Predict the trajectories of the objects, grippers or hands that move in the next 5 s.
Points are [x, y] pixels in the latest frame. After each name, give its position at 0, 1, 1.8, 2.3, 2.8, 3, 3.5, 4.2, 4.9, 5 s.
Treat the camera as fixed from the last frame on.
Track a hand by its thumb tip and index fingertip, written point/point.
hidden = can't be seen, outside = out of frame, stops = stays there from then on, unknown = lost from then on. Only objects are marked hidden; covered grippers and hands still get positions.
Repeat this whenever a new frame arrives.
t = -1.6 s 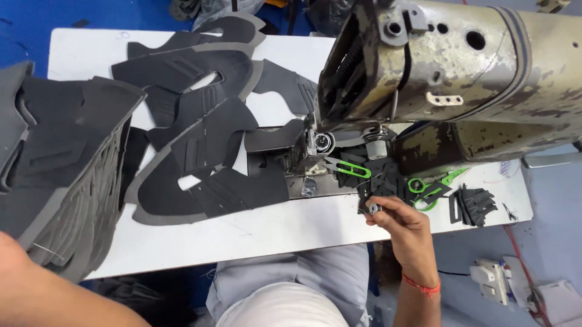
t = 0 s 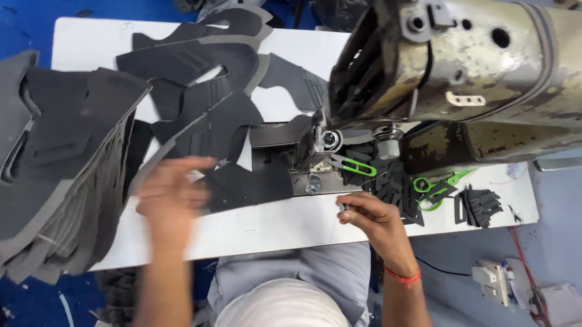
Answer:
small metal bobbin: [343, 207] [325, 216] [332, 210] [329, 211] [331, 139] stops
left hand: [152, 181]/[171, 177] [199, 159]/[216, 160] [314, 186]/[326, 196] [282, 162]/[293, 174] [306, 190]/[311, 179] [320, 204]/[327, 188] [332, 205]/[338, 192] [335, 189]/[336, 188] [310, 220]/[314, 221] [313, 198]/[317, 196]
right hand: [344, 215]/[339, 201] [331, 220]/[323, 209] [337, 212]/[330, 201] [332, 214]/[330, 203] [341, 136]/[340, 138] [332, 137]/[333, 142] [340, 134]/[341, 141] [359, 193]/[348, 195] [374, 154]/[366, 153] [348, 199]/[340, 192]

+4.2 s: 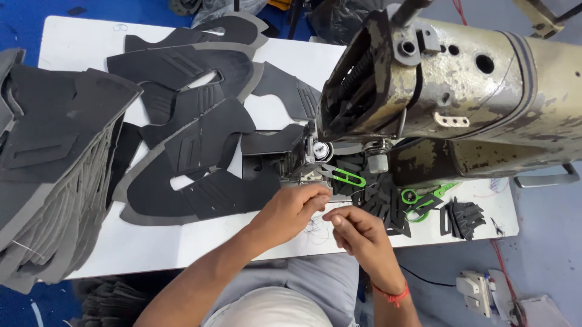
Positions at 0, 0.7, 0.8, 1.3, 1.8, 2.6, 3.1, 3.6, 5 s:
silver bobbin cover cap: [306, 193] [306, 193] [306, 193] [306, 193] [306, 193] [306, 193] [306, 193] hidden [330, 155]
left hand: [325, 202]/[327, 200] [300, 232]/[303, 232] [303, 210]/[307, 207] [323, 231]/[326, 234] [313, 230]/[317, 234] [307, 241]/[309, 247] [308, 250]/[308, 256] [311, 198]/[319, 196] [181, 228]/[187, 221]
right hand: [348, 206]/[338, 208] [364, 168]/[357, 166] [337, 212]/[330, 205] [321, 173]/[315, 182] [357, 145]/[350, 155] [364, 136]/[359, 136] [359, 127]/[348, 127] [316, 242]/[303, 234] [333, 159]/[334, 154]

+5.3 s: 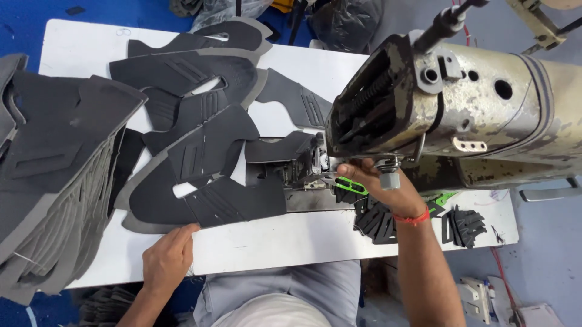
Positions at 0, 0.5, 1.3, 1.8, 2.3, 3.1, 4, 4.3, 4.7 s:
green-handled scissors: [438, 201] [438, 201] [438, 201] [436, 202] [413, 251] [438, 233] [449, 243] stops
left hand: [188, 233]/[194, 226] [186, 244]/[192, 235] [185, 241]/[191, 233] [184, 242]/[191, 234] [186, 243]/[192, 235] [184, 249]/[190, 239] [314, 299]/[323, 290] [296, 283]/[309, 277] [316, 281]/[313, 274]
right hand: [344, 168]/[355, 172] [375, 198]/[374, 199] [413, 207]/[430, 196] [417, 203]/[421, 227] [386, 259]/[377, 260] [420, 230]/[411, 237] [313, 261]/[308, 263] [326, 261]/[324, 261] [312, 272]/[306, 248]

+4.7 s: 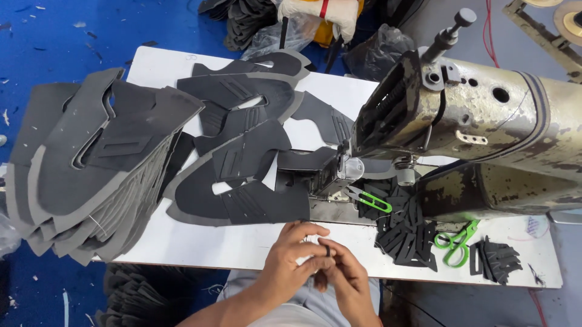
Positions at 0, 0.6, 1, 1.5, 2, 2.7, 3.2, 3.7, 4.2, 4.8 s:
tangle of dark thread: [326, 254] [349, 249] [331, 268] [332, 261] [327, 261] [316, 258] [339, 259] [316, 258] [313, 255] [324, 274]
left hand: [330, 268]/[327, 261] [302, 251]/[308, 235] [319, 269]/[330, 255] [335, 278]/[335, 272] [316, 259]/[321, 254] [311, 257]/[317, 251] [337, 286]/[346, 268] [307, 251]/[315, 240] [309, 258]/[315, 238] [314, 289]/[310, 280]
right hand: [326, 265]/[323, 243] [361, 254]/[357, 257] [333, 260]/[327, 263] [328, 262]/[329, 258] [332, 265]/[335, 260] [319, 274]/[321, 269] [341, 260]/[331, 260] [326, 271]/[324, 262] [319, 276]/[317, 267] [328, 272]/[323, 265]

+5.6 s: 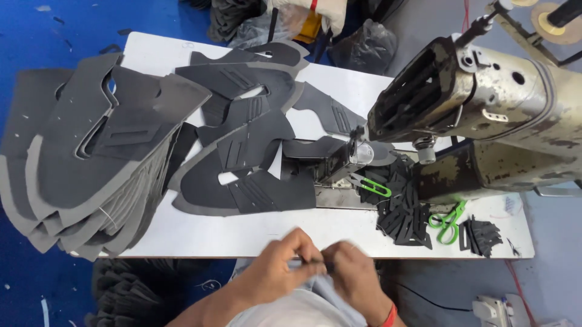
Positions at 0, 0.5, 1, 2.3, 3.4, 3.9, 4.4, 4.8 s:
green thread snips: [372, 185] [372, 185] [372, 185] [407, 205] [424, 241] [404, 229] [401, 229] [387, 225]
black shoe upper with grey edge: [242, 163] [242, 163] [242, 163] [239, 159] [382, 214] [365, 212] [366, 212] [365, 205]
left hand: [321, 270]/[308, 261] [323, 265]/[317, 249] [329, 282]/[333, 273] [233, 154]/[219, 138] [359, 223]/[353, 211] [349, 222]/[339, 208] [348, 223]/[336, 204] [347, 218]/[338, 200]

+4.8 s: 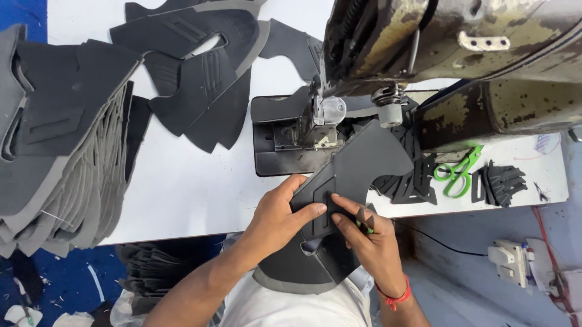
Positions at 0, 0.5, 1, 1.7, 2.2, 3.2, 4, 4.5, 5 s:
green thread snips: [365, 222] [360, 191] [351, 160] [350, 156] [348, 149] [349, 141] [388, 215] hidden hidden
black shoe upper with grey edge: [326, 207] [309, 165] [293, 141] [290, 138] [286, 134] [287, 118] [292, 98] [293, 116] [305, 126]
left hand: [322, 208]/[315, 184] [312, 146]/[305, 147] [304, 114]/[296, 118] [301, 112]/[305, 89] [306, 125]/[296, 77] [293, 110]/[302, 89] [290, 109]/[272, 111] [266, 104]/[270, 94] [239, 123]/[231, 124]
right hand: [337, 220]/[335, 198] [326, 188]/[325, 166] [318, 155]/[318, 136] [316, 152]/[316, 134] [317, 147]/[332, 139] [327, 128]/[339, 129] [363, 206]/[370, 195] [396, 131]/[400, 114] [334, 205]/[326, 218]

